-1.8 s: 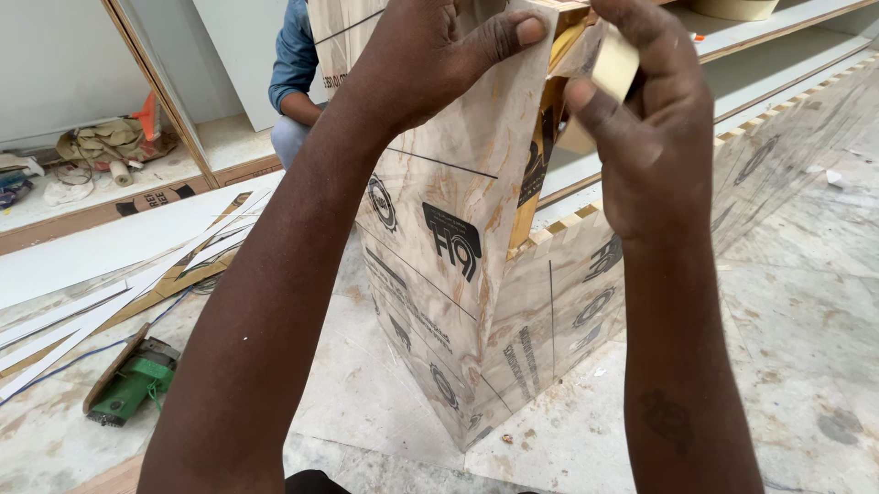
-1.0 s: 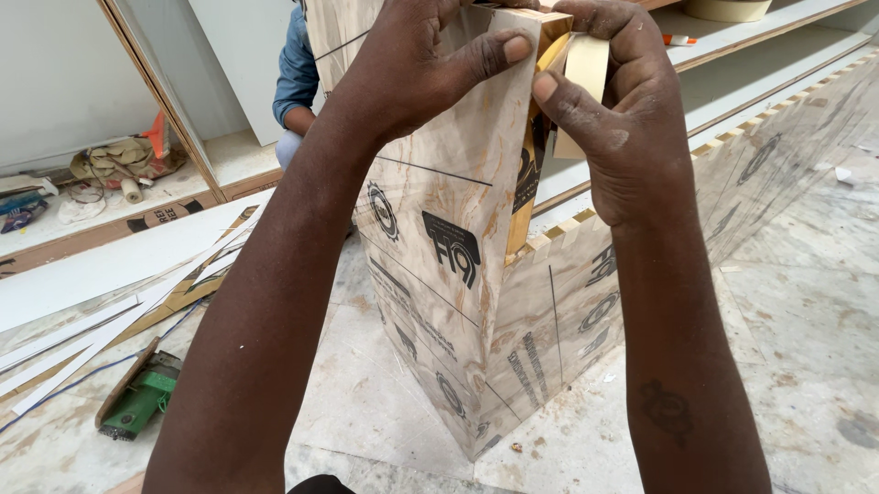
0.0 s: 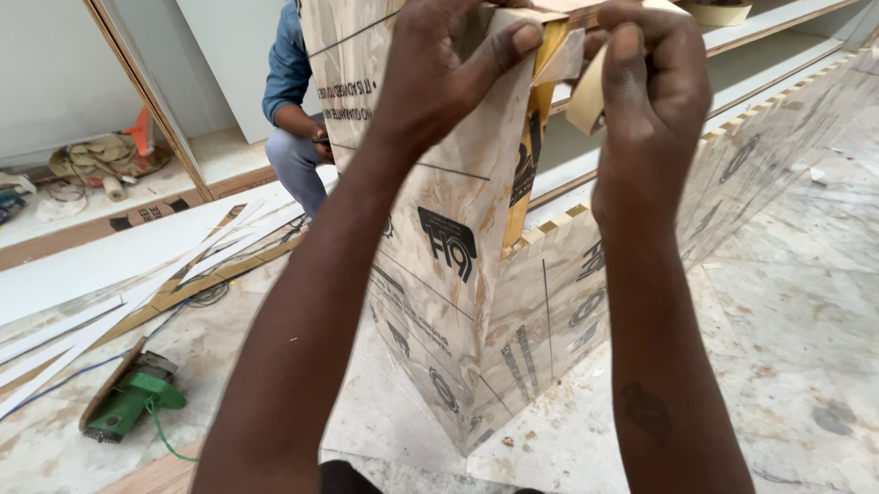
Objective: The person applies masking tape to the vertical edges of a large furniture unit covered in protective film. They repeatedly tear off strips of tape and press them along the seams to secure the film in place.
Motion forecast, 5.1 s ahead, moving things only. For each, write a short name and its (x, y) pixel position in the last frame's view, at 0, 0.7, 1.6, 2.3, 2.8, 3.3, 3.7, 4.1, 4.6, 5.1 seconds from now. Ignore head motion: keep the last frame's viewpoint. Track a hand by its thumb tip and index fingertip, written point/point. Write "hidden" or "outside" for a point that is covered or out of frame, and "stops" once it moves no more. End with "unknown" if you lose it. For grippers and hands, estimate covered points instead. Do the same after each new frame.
roll of masking tape: (596, 85) (587, 170) (574, 225) (563, 230) (590, 287) (512, 306) (496, 290) (462, 271) (493, 221) (549, 204)
left hand: (526, 44)/outside (512, 230)/(472, 148) (508, 271)/(466, 198) (497, 301)/(464, 243) (446, 313)/(460, 321) (460, 326)/(470, 304) (460, 325)/(479, 273) (435, 302)/(471, 266) (448, 259)/(434, 208) (490, 226)/(484, 200)
right hand: (614, 38)/(603, 29) (516, 194)/(577, 145) (521, 238)/(559, 198) (516, 250)/(557, 199) (556, 327)/(657, 251) (490, 363)/(559, 268) (489, 339)/(549, 264) (466, 321)/(485, 275) (479, 287)/(519, 268) (505, 267)/(555, 253)

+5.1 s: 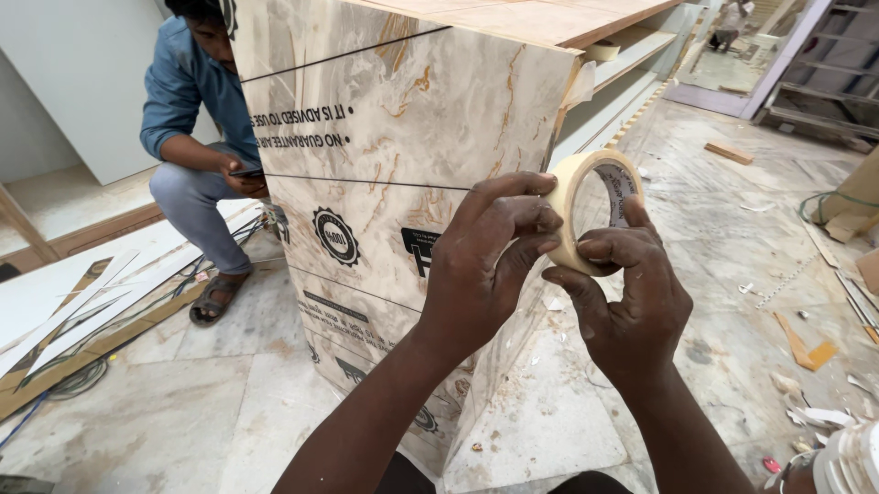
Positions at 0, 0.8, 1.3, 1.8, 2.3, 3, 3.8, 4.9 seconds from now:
roll of masking tape: (595, 211) (656, 212) (649, 186) (614, 209) (617, 206) (632, 216) (621, 216) (639, 216)
left hand: (549, 235)/(547, 213) (588, 217)/(562, 201) (596, 208)/(590, 202) (581, 207)/(574, 187) (596, 217)/(597, 200) (507, 201)/(483, 174) (488, 181)/(467, 199) (587, 159)/(577, 62)
right hand: (546, 270)/(595, 252) (612, 255)/(653, 217) (600, 250)/(645, 191) (590, 225)/(596, 187) (609, 214)/(604, 193) (666, 195)/(642, 165) (633, 213)/(618, 183) (626, 211)/(627, 174)

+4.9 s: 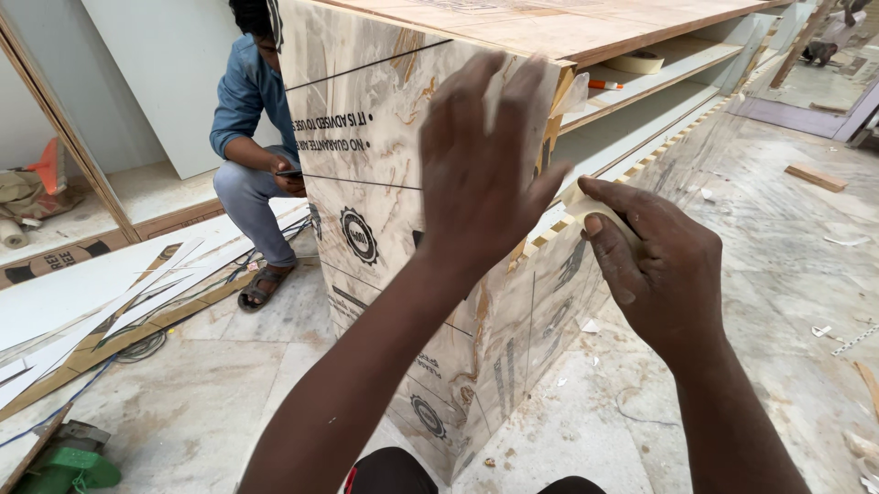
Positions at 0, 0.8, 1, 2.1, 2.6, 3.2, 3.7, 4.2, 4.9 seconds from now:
roll of masking tape: (600, 224) (627, 214) (635, 209) (622, 154) (620, 127) (616, 122) (626, 118) (626, 106) (606, 86)
left hand: (558, 167)/(531, 74) (564, 34)/(560, 35) (575, 42)/(553, 36) (505, 103)/(487, 113) (511, 74)/(494, 84) (507, 76)/(491, 85) (520, 82)/(492, 65) (524, 81)/(512, 50) (550, 100)/(568, 44)
right hand: (587, 218)/(590, 182) (617, 212)/(622, 179) (629, 206)/(628, 174) (579, 161)/(602, 106) (578, 125)/(594, 84) (574, 116)/(588, 84) (583, 113)/(587, 87) (596, 91)/(596, 91) (573, 76)/(573, 75)

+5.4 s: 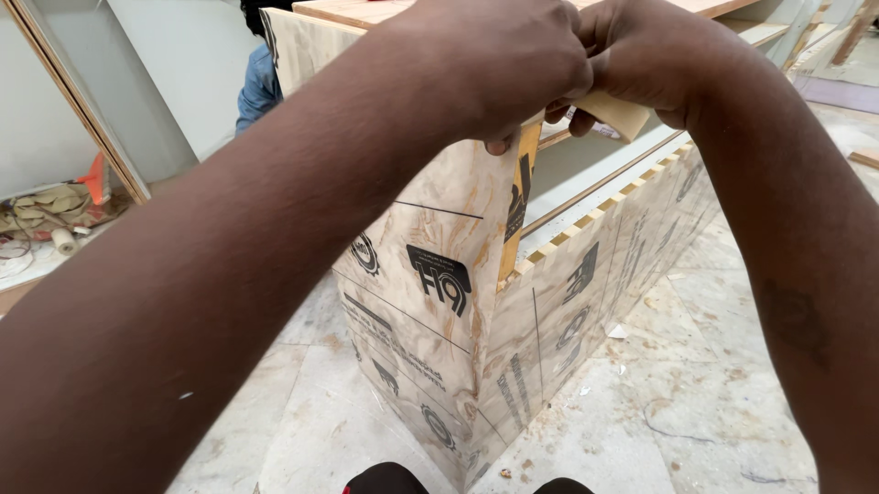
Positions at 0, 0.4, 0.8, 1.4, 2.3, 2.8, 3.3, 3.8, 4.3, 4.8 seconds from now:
roll of masking tape: (610, 110) (584, 146) (589, 141) (568, 182) (553, 154) (549, 168) (548, 153) (548, 147) (547, 149) (577, 191)
left hand: (497, 134)/(538, 104) (499, 133)/(526, 106) (507, 131)/(538, 100) (523, 145)/(531, 124) (532, 198)/(540, 134) (559, 208)/(558, 126) unknown
right hand: (556, 90)/(543, 79) (544, 94)/(538, 95) (543, 86)/(538, 104) (576, 99)/(547, 106) (536, 121)/(568, 77) (539, 121)/(552, 81) (539, 114)/(564, 74) (538, 116)/(562, 74) (530, 132)/(555, 88) (552, 174)/(579, 152)

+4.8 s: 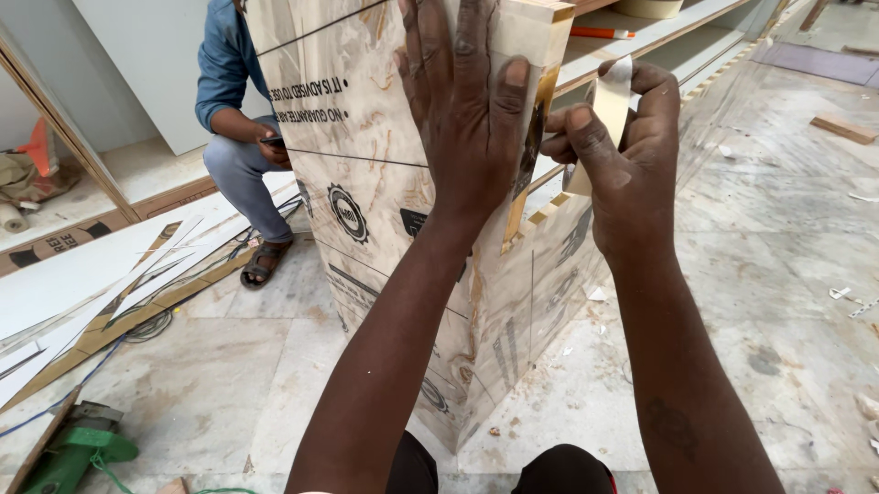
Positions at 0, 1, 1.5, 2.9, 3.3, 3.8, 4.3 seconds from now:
roll of masking tape: (603, 130) (611, 190) (625, 139) (660, 127) (615, 87) (606, 121) (597, 152)
left hand: (512, 84)/(470, 16) (571, 225)/(542, 189) (503, 135)/(488, 160) (512, 101)/(482, 109) (494, 72)/(453, 62) (526, 119)/(549, 106) (545, 138)/(530, 107)
right hand: (578, 110)/(606, 85) (578, 235)/(560, 186) (601, 166)/(597, 114) (607, 123)/(611, 117) (573, 88)/(578, 82) (569, 93)/(576, 77) (547, 97)/(540, 107)

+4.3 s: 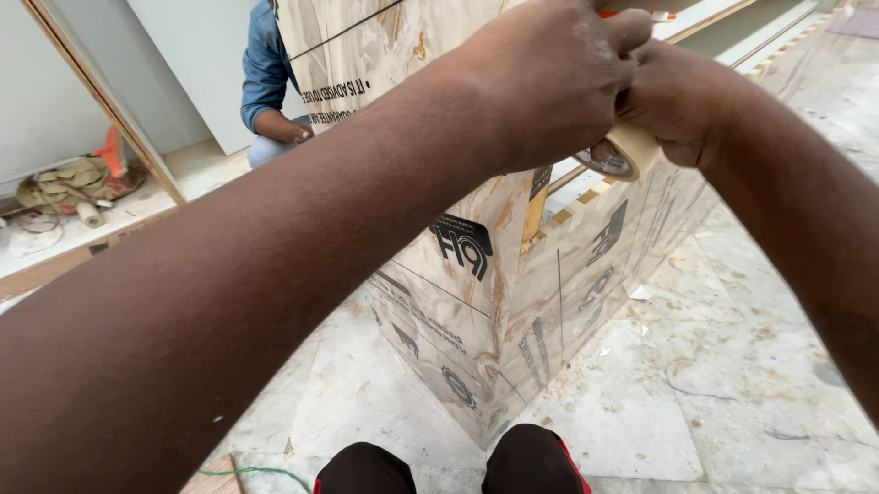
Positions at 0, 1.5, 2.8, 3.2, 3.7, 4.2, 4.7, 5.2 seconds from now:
roll of masking tape: (618, 147) (575, 133) (567, 289) (501, 322) (484, 286) (459, 211) (459, 199) (453, 192)
left hand: (563, 133)/(548, 103) (538, 129)/outside (552, 352)/(531, 292) (509, 349)/(518, 336) (527, 335)/(504, 306) (527, 252)/(511, 204) (519, 232)/(520, 184) (510, 221)/(514, 173)
right hand: (565, 93)/(559, 103) (567, 101)/(579, 66) (583, 304)/(586, 240) (501, 370)/(519, 283) (539, 313)/(552, 276) (603, 174)/(595, 178) (556, 145)/(550, 150) (541, 147)/(539, 144)

